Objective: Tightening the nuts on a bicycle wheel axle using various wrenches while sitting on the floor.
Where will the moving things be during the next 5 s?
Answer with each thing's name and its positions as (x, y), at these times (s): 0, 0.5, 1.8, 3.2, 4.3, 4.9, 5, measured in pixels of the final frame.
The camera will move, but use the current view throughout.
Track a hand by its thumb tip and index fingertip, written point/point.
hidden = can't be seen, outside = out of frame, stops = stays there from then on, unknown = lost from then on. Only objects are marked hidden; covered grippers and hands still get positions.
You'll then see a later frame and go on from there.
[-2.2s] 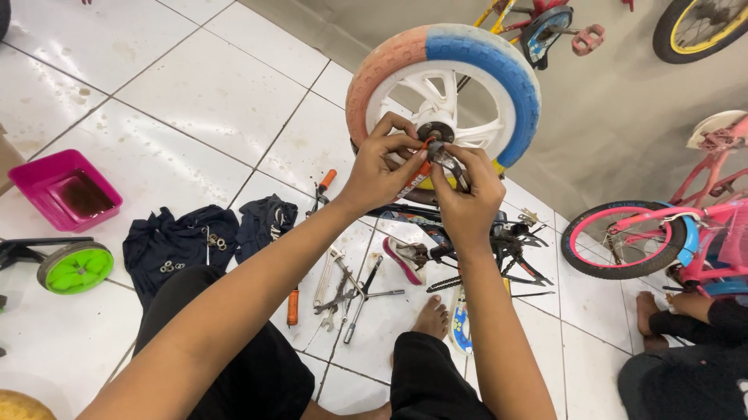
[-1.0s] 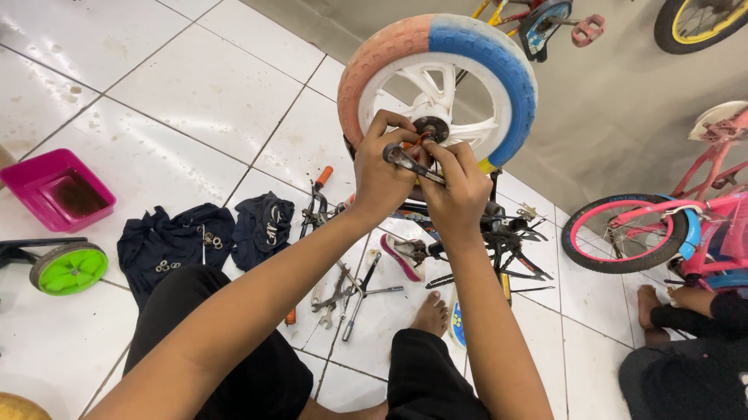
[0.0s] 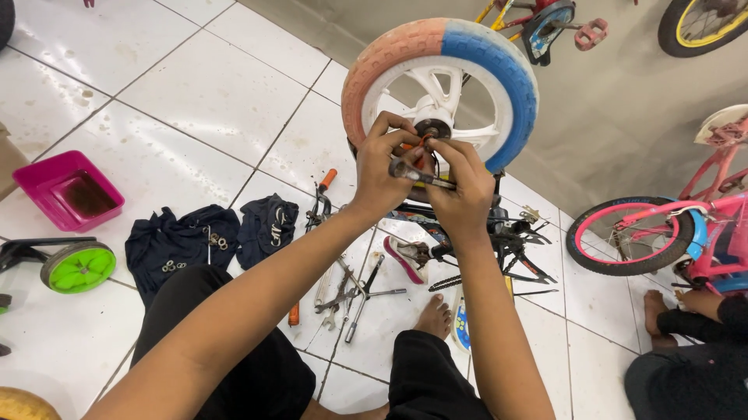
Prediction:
long offset ring wrench: (435, 180) (436, 171) (438, 179) (443, 189) stops

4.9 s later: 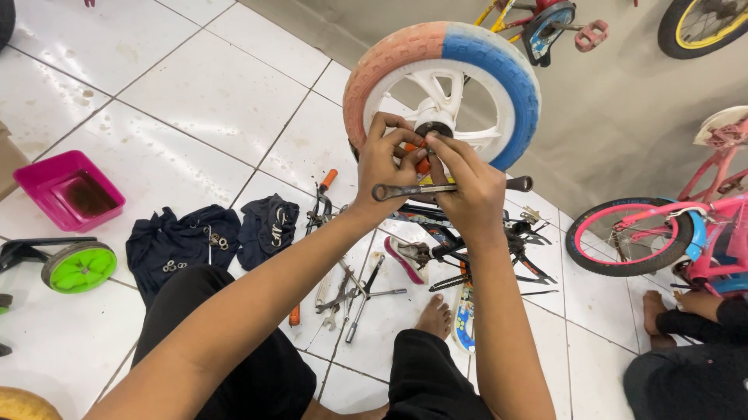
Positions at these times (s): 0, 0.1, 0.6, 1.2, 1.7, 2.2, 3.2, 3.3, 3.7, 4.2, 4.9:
long offset ring wrench: (450, 188) (446, 186) (442, 183) (448, 192) (443, 192) (469, 182) (458, 194) (459, 194) (442, 191) (415, 198) (416, 245)
left hand: (421, 146)/(420, 147) (421, 146)/(421, 146) (419, 147)/(422, 146) (422, 147)/(421, 147) (421, 149)/(421, 150) (421, 151)/(420, 148) (420, 150)/(419, 149) (420, 152)/(419, 150) (421, 152)/(421, 150) (420, 154)/(420, 149) (398, 220)/(402, 206)
right hand: (433, 151)/(426, 140) (432, 153)/(420, 142) (427, 147)/(433, 147) (433, 158)/(419, 147) (439, 151)/(429, 148) (444, 195)/(455, 182) (452, 192)/(451, 190) (450, 189)/(450, 189) (436, 191)/(438, 215) (408, 197)/(404, 219) (415, 226)/(400, 242)

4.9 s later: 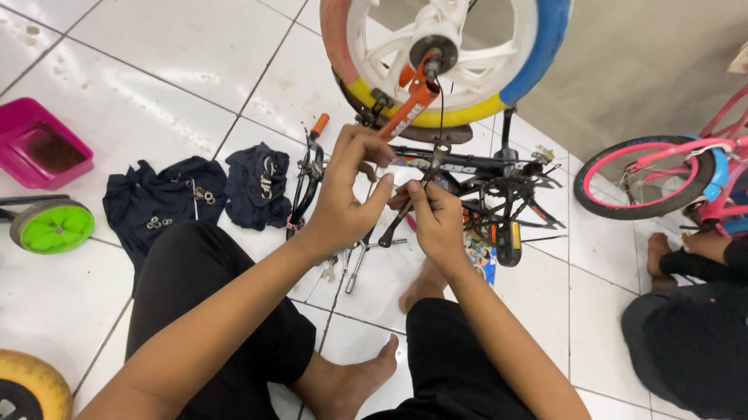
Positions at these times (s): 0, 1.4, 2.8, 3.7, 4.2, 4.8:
long offset ring wrench: (411, 201) (325, 256) stops
dark open-end wrench: (339, 255) (339, 255) (341, 227) (341, 221) (340, 224) (343, 231)
short steel open-end wrench: hidden (357, 220) (352, 235) (364, 240) (377, 234) (379, 232)
left hand: (391, 172)/(394, 156) (337, 249)/(334, 244) (347, 232)/(349, 231) (341, 202)/(357, 212) (347, 205)/(358, 213) (342, 236)/(346, 224)
right hand: (410, 181)/(394, 199) (371, 261)/(361, 246) (369, 250)/(363, 232) (364, 254)/(364, 246) (371, 234)/(359, 229) (373, 229)/(362, 226)

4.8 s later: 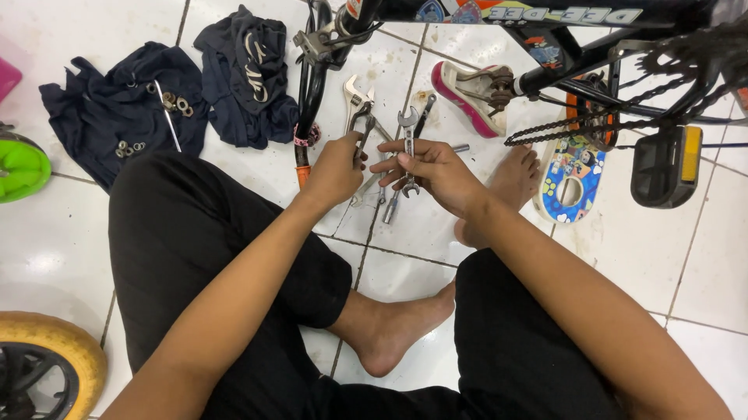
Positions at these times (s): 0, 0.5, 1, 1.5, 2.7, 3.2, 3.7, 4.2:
dark open-end wrench: (363, 138) (357, 155) (350, 171) stops
short steel open-end wrench: (409, 152) (385, 161) (403, 177) (387, 176) (411, 124) outside hidden outside
left hand: (356, 158)/(362, 138) (381, 141)/(389, 151) (332, 110)/(349, 126) (331, 113)/(349, 127) (329, 103)/(334, 70) unknown
right hand: (399, 155)/(382, 147) (370, 173)/(365, 171) (396, 187)/(411, 197) (382, 183)/(388, 192) (414, 130)/(391, 140) unknown

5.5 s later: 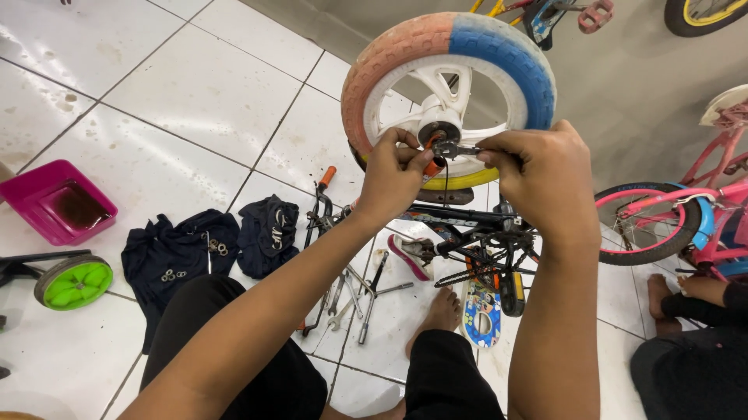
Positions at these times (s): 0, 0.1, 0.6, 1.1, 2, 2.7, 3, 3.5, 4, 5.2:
short steel open-end wrench: (467, 150) (468, 149) (464, 156) (474, 165) (460, 147) (460, 142) (459, 152) (470, 164) (460, 150) (479, 163)
right hand: (490, 155)/(484, 150) (486, 153)/(484, 153) (479, 168)/(478, 165) (493, 173)/(484, 174) (493, 153)/(482, 144) (488, 141)/(483, 133) (479, 168)/(477, 157) (478, 171)/(468, 170) (485, 150)/(466, 147) (488, 170)/(477, 162)

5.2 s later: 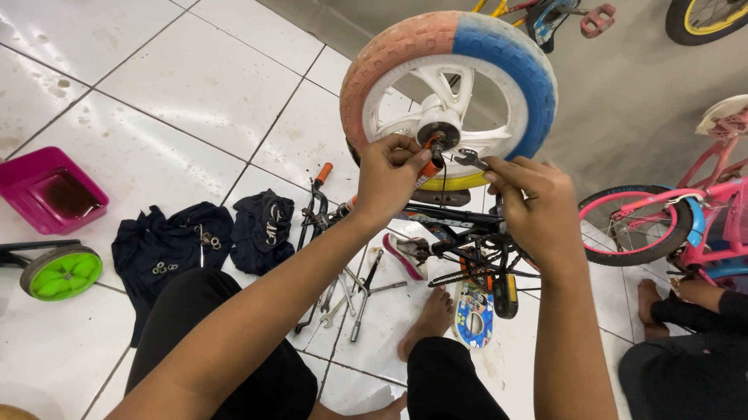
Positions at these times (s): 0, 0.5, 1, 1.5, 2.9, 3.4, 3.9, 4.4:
short steel open-end wrench: (482, 165) (460, 152) (456, 159) (468, 162) (470, 166) (457, 151) (452, 159) (471, 167)
right hand: (490, 172)/(479, 163) (486, 158)/(468, 153) (461, 170)/(461, 171) (474, 168)/(474, 163) (475, 176)/(476, 180) (473, 156)/(476, 157) (451, 171)/(462, 182) (482, 172)/(488, 180)

